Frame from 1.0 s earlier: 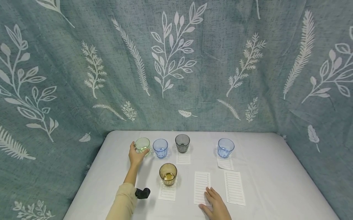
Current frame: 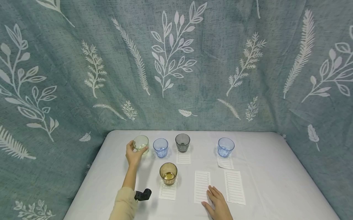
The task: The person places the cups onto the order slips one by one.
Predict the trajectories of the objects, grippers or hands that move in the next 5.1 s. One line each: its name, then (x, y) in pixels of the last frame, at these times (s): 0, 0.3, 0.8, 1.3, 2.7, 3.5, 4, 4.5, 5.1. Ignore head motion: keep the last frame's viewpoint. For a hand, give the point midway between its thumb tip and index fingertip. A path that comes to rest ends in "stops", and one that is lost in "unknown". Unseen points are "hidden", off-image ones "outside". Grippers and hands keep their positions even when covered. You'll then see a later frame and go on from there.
green glass cup: (141, 144) (141, 142) (146, 139) (152, 138) (170, 142) (179, 146) (186, 151) (191, 155) (197, 162)
left hand: (145, 142) (145, 141) (150, 138) (155, 136) (173, 139) (182, 144) (188, 148) (193, 152) (199, 159)

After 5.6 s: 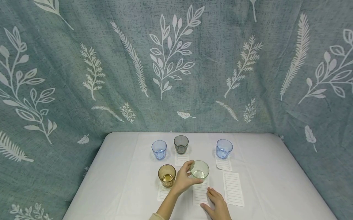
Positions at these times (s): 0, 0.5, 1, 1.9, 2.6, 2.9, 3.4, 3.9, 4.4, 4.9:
green glass cup: (199, 171) (201, 177) (202, 181) stops
blue glass cup: (159, 149) (159, 149) (159, 149) (159, 149) (159, 149) (159, 149) (159, 150) (160, 150) (162, 144) (169, 141)
left hand: (202, 168) (203, 173) (204, 176) (200, 169) (160, 139) (160, 141) (163, 145) (163, 146) (165, 141) (171, 138)
right hand: (207, 194) (207, 194) (206, 194) (206, 194) (228, 192) (239, 198) (237, 201) stops

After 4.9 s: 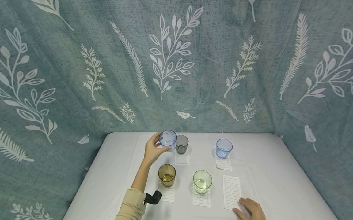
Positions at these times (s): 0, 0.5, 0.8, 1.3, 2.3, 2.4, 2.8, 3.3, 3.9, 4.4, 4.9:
blue glass cup: (168, 141) (180, 144) (187, 145) (199, 149) (228, 170) (231, 173) (236, 178) (235, 182) (236, 185) (236, 186) (239, 186)
white lined order slip: (232, 193) (231, 194) (231, 194) (231, 195) (234, 197) (234, 197) (234, 199) (234, 201) (233, 204) stops
left hand: (170, 138) (182, 140) (189, 142) (200, 146) (229, 165) (231, 168) (237, 174) (236, 178) (236, 182) (238, 183) (239, 183)

